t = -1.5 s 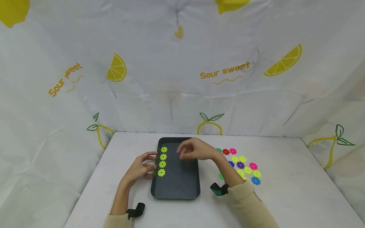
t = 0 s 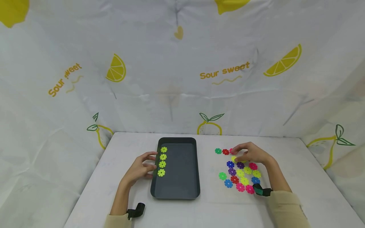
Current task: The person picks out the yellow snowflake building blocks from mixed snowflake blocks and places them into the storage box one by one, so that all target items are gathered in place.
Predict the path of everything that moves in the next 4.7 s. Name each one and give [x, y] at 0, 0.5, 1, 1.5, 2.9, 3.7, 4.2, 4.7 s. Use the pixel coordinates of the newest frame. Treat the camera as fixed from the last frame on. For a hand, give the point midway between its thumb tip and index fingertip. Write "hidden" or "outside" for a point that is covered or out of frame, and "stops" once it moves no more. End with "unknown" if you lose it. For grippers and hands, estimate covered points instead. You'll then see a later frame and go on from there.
yellow snowflake block: [234, 159] [235, 159] [234, 159] [234, 158] [234, 156] [217, 152] [197, 156] [177, 161]
right hand: [238, 158] [238, 160] [238, 161] [237, 161] [238, 156] [220, 155] [200, 159] [180, 164]

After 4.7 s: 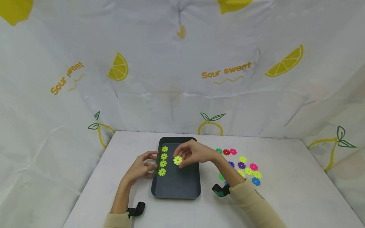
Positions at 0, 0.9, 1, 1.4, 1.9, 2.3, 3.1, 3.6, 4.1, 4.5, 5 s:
yellow snowflake block: [177, 160] [163, 174] [163, 175] [163, 178] [161, 180] stops
right hand: [181, 163] [166, 176] [166, 177] [166, 179] [166, 179] [167, 178] [172, 172] [196, 163] [227, 159] [243, 159] [246, 160]

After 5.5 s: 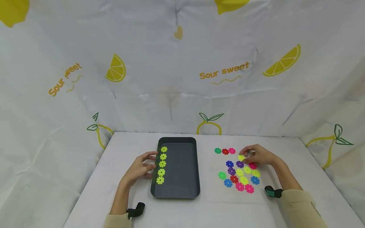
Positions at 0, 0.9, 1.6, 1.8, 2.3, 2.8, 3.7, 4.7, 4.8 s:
yellow snowflake block: [242, 158] [242, 154] [221, 143] [213, 143] [189, 140] [172, 144] [172, 148] stops
right hand: [246, 159] [246, 156] [227, 145] [218, 144] [194, 142] [177, 145] [175, 148] [177, 142] [179, 141]

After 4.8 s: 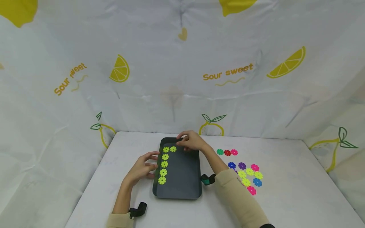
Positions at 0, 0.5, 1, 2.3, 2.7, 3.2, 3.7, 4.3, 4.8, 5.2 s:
yellow snowflake block: [242, 174] [242, 174] [242, 174] [241, 173] [241, 172] [241, 172] [242, 172] [231, 160] [215, 153] [199, 149]
right hand: [181, 142] [193, 141] [213, 149] [245, 174] [244, 174] [245, 174] [245, 175] [233, 162] [218, 156] [201, 152]

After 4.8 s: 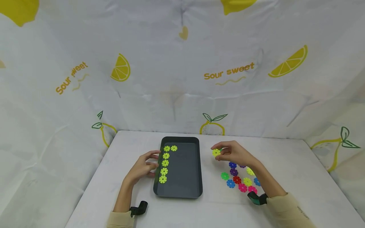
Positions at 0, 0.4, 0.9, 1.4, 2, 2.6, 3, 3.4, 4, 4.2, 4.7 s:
yellow snowflake block: [216, 153] [200, 149] [180, 146] [172, 146] [175, 153] [175, 154] stops
right hand: [218, 156] [202, 152] [183, 149] [174, 148] [177, 155] [177, 156] [177, 156] [177, 156] [186, 150] [193, 147] [222, 149]

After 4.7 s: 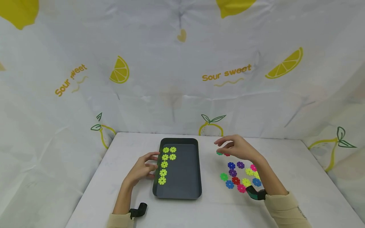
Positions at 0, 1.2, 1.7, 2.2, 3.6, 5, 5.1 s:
yellow snowflake block: [249, 172] [249, 171] [249, 171] [249, 171] [241, 162] [180, 149] [177, 150]
right hand: [221, 149] [252, 173] [253, 174] [253, 174] [244, 165] [185, 151] [181, 152]

